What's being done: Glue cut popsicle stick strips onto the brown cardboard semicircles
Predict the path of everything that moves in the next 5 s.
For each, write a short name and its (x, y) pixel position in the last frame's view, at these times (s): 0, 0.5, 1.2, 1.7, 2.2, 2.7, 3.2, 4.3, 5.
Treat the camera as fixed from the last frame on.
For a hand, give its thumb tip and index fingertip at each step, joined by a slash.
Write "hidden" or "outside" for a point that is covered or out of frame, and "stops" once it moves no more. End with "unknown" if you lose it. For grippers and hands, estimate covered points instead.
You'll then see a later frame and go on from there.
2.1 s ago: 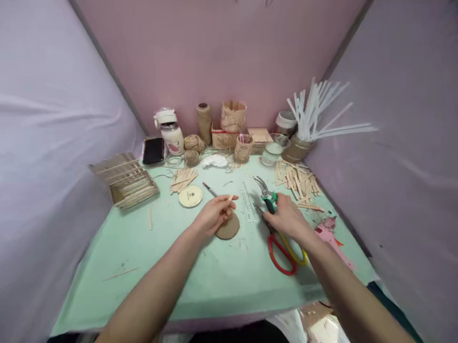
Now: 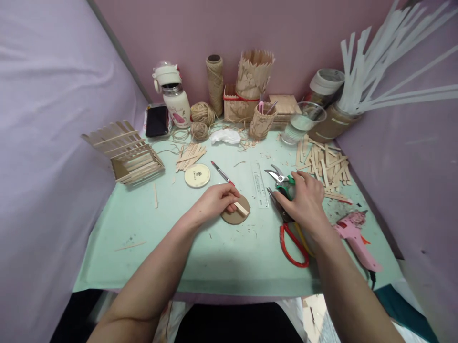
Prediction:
short cut popsicle stick strip: (241, 209) (245, 194) (252, 192) (248, 189) (247, 191) (241, 198) (243, 205) stops
brown cardboard semicircle: (237, 205) (237, 205) (241, 197) (237, 189) (236, 188) (237, 196) (239, 202) stops
left hand: (239, 198)/(240, 199) (241, 203)/(235, 193) (245, 212)/(242, 189) (240, 202)/(236, 183) (241, 193)/(236, 182) (238, 200)/(238, 185) (240, 207)/(243, 185) stops
right hand: (277, 190)/(288, 173) (250, 196)/(249, 198) (257, 190)/(254, 190) (254, 196)/(250, 193) (249, 200)/(249, 187) (238, 214)/(246, 185) (239, 216)/(241, 194) stops

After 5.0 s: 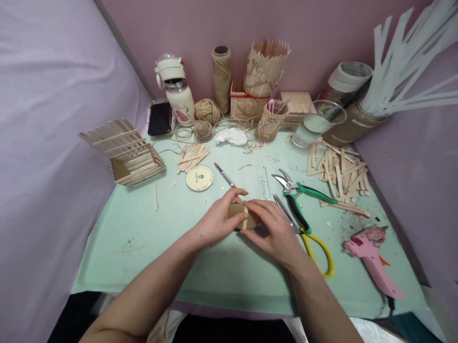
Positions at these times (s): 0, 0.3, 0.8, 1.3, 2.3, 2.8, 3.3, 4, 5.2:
short cut popsicle stick strip: (245, 217) (245, 215) (246, 219) (237, 206) (247, 208) (247, 209) (242, 203) (243, 205) (233, 196)
brown cardboard semicircle: (243, 214) (243, 214) (244, 218) (242, 213) (254, 217) (253, 218) (248, 212) (246, 211) (232, 213)
left hand: (245, 214)/(248, 196) (244, 213)/(247, 194) (247, 216)/(249, 197) (243, 201)/(237, 192) (248, 207)/(243, 190) (251, 207)/(243, 191) (245, 198)/(236, 189) (243, 205)/(245, 194) (236, 195)/(235, 199)
right hand: (246, 226)/(243, 205) (245, 229)/(250, 199) (246, 228)/(243, 207) (242, 231)/(258, 190) (249, 218)/(248, 216) (249, 217)/(250, 219) (246, 220)/(247, 218) (248, 214)/(248, 219) (287, 202)/(294, 197)

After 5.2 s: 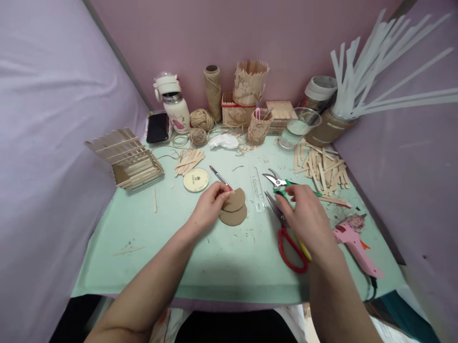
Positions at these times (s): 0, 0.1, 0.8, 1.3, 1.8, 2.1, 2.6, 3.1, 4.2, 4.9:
green and black pruning shears: (285, 186) (285, 187) (248, 186) (228, 204) (235, 199) (237, 200) (237, 202) stops
short cut popsicle stick strip: (228, 193) hidden hidden hidden (220, 185) hidden hidden hidden hidden hidden
left hand: (230, 192)/(229, 196) (228, 188)/(227, 192) (217, 178)/(217, 185) (219, 183)/(218, 187) (221, 185)/(220, 184) (224, 187)/(224, 186) stops
right hand: (276, 196)/(282, 192) (281, 195)/(290, 198) (256, 201)/(254, 203) (223, 229)/(221, 206) (238, 215)/(238, 189) (241, 217)/(239, 190) (241, 218)/(238, 191) (242, 218)/(238, 198) (243, 218)/(240, 193) (245, 220)/(240, 199)

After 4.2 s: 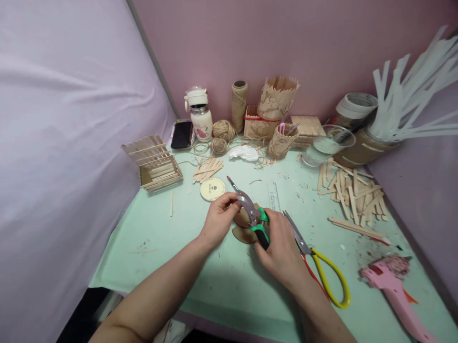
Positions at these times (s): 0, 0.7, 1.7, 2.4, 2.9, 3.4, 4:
right hand: (259, 236)/(258, 209) (261, 239)/(257, 216) (259, 237)/(257, 212) (264, 238)/(259, 219) (263, 239)/(257, 215) (263, 242)/(257, 217) (264, 245)/(256, 223)

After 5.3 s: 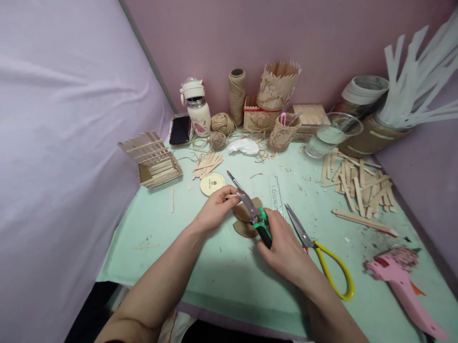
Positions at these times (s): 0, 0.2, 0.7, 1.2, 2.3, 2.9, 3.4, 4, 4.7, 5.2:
green and black pruning shears: (259, 219) (260, 220) (261, 218) (260, 222) (269, 213) (259, 218) (260, 219) (263, 215) (257, 219) (257, 219)
right hand: (262, 238)/(256, 215) (264, 240)/(257, 219) (266, 237)/(257, 214) (266, 241)/(257, 216) (267, 230)/(265, 211) (261, 234)/(257, 216) (264, 239)/(258, 218) (261, 233)/(260, 211) (258, 236)/(256, 215) (259, 237)/(257, 216)

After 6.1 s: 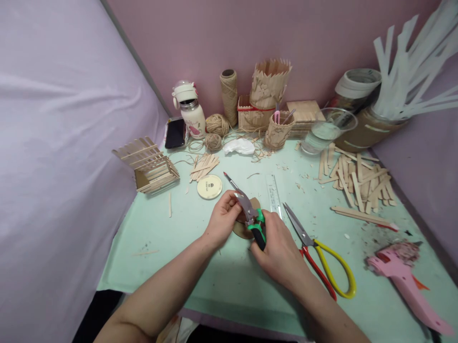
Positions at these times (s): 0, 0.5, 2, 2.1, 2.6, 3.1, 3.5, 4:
green and black pruning shears: (255, 220) (255, 220) (257, 219) (257, 219) (256, 220) (257, 220) (257, 221) (301, 202)
right hand: (258, 238)/(255, 217) (258, 238)/(254, 218) (258, 237)/(256, 215) (258, 238)/(255, 216) (258, 238)/(256, 217) (260, 238)/(255, 219) (261, 239)/(255, 219) (292, 214)/(304, 201)

